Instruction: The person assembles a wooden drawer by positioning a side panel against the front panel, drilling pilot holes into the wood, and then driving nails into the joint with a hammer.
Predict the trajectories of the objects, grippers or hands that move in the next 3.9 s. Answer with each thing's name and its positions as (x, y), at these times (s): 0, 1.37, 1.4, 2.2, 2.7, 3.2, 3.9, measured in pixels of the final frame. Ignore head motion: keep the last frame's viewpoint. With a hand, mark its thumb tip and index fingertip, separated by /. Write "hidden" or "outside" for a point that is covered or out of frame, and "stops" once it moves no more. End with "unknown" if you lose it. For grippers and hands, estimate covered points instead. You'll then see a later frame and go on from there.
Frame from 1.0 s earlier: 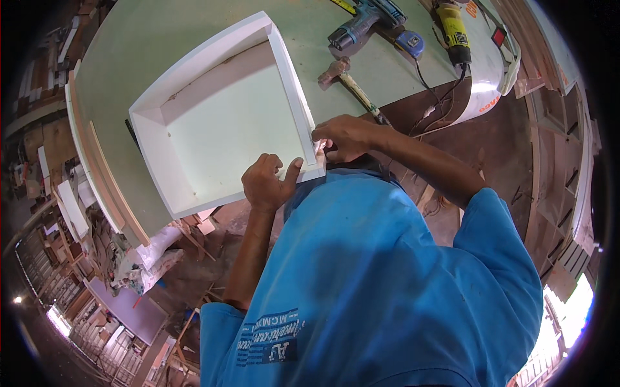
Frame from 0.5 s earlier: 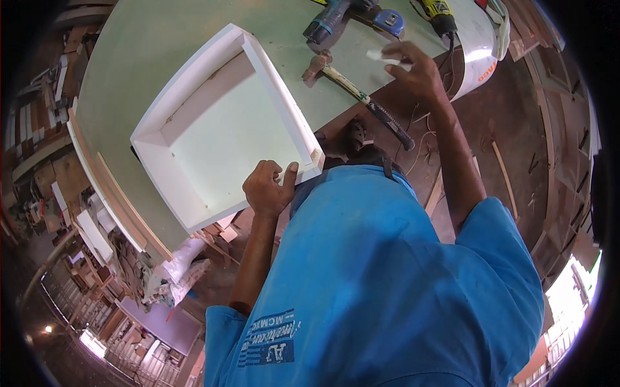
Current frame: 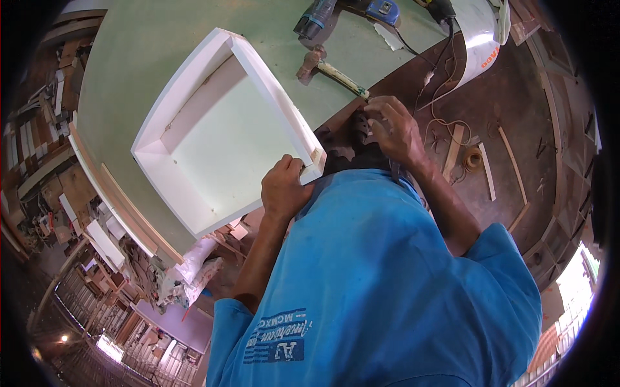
white wooden drawer: (227, 137) (220, 140) (219, 141) (216, 140) (218, 143) (213, 145) (212, 142)
left hand: (312, 180)/(301, 170) (332, 184)/(293, 135) (331, 184)/(293, 135) (330, 179)/(284, 129) (330, 182)/(284, 132) (327, 175)/(285, 133) (246, 174)/(227, 174)
right hand: (376, 122)/(373, 107) (283, 79)/(288, 83) (285, 78)/(288, 84) (290, 71)/(287, 82) (303, 64)/(297, 75) (312, 85)/(317, 94) (372, 108)/(380, 90)

